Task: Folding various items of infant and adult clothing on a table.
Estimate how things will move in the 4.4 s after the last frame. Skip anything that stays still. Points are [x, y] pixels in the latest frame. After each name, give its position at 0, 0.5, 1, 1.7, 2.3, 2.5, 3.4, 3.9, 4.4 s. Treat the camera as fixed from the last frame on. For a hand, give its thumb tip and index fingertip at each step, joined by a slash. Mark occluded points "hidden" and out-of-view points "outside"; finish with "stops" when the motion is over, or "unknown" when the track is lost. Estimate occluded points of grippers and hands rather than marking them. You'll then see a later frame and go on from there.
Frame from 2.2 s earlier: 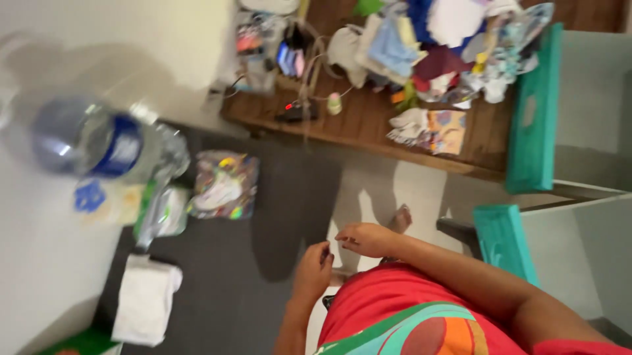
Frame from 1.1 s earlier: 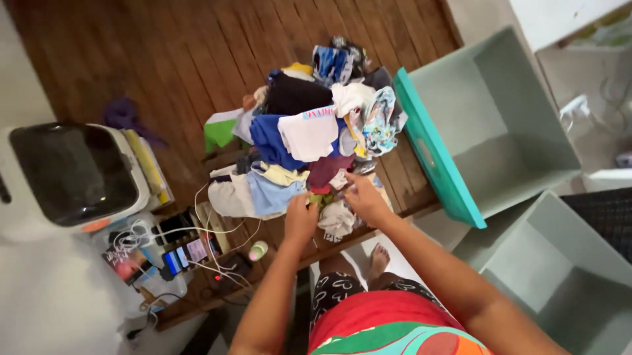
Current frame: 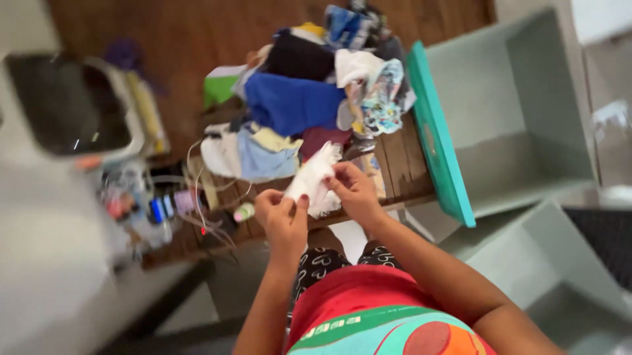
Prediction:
small white T-shirt with blue print: [314, 179] outside outside outside outside outside outside outside outside
left hand: [305, 196]/[297, 200] outside outside outside outside outside outside outside outside
right hand: [328, 179]/[328, 173] [282, 301]/[273, 289] outside outside outside outside outside outside outside

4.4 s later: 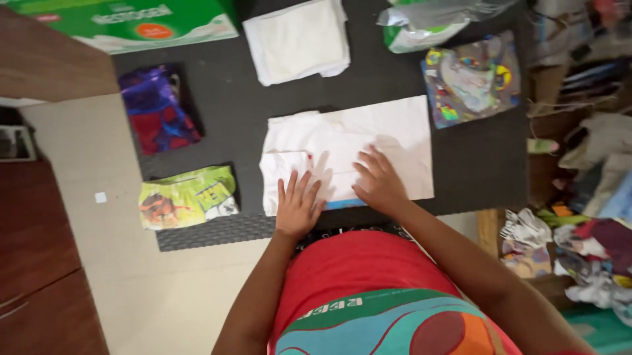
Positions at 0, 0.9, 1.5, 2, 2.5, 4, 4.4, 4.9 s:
small white T-shirt with blue print: [346, 158] [351, 151] [348, 153] [344, 166] [337, 169] [339, 171] [343, 169] [345, 168]
left hand: [323, 202]/[318, 181] [283, 189]/[270, 176] [276, 117]/[268, 116] [264, 176]/[264, 168] [269, 157]/[254, 142] [334, 177]/[326, 150] [348, 175]/[339, 143] [383, 169]/[371, 136]
right hand: [354, 188]/[358, 162] [321, 201]/[308, 189] [401, 105]/[397, 92] [415, 159]/[416, 159] [393, 159]/[400, 134] [368, 165]/[375, 145] [383, 168]/[390, 144] [418, 165]/[428, 160]

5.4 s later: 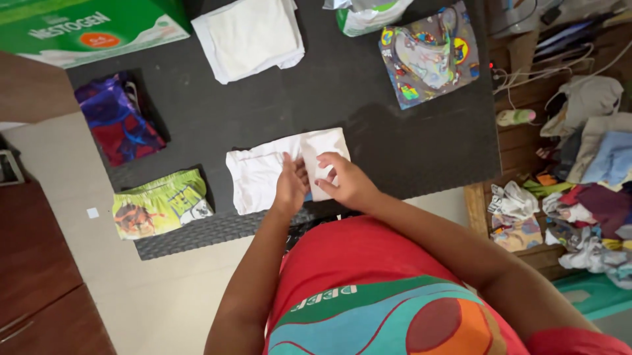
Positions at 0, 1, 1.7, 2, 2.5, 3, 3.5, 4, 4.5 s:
small white T-shirt with blue print: [288, 170] [290, 167] [253, 180] [250, 184] [249, 182] [255, 182] [256, 178] [266, 176] [282, 144]
left hand: [286, 155]/[309, 156] [321, 172]/[305, 155] [223, 178]/[249, 177] [246, 200]/[231, 181] [248, 202]/[228, 180] [251, 209]/[220, 179] [280, 216]/[249, 174] [267, 194]/[257, 182] [229, 162]/[250, 150]
right hand: [320, 184]/[322, 161] [339, 162]/[347, 146] [244, 215]/[244, 189] [266, 203]/[274, 187] [272, 209]/[254, 197] [294, 206]/[282, 192] [262, 194]/[261, 162] [281, 171]/[293, 144] [291, 175]/[281, 164]

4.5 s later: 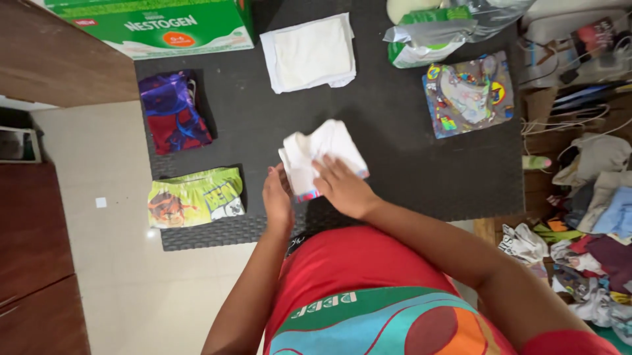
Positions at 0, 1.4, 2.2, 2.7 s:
small white T-shirt with blue print: [322, 160] [299, 66] [300, 38] [304, 39]
left hand: [270, 168]/[290, 160] [264, 64]/[270, 67] [276, 35]/[260, 38] [303, 50]/[297, 22]
right hand: [326, 190]/[319, 178] [324, 70]/[325, 53] [322, 40]/[338, 17] [310, 50]/[314, 21]

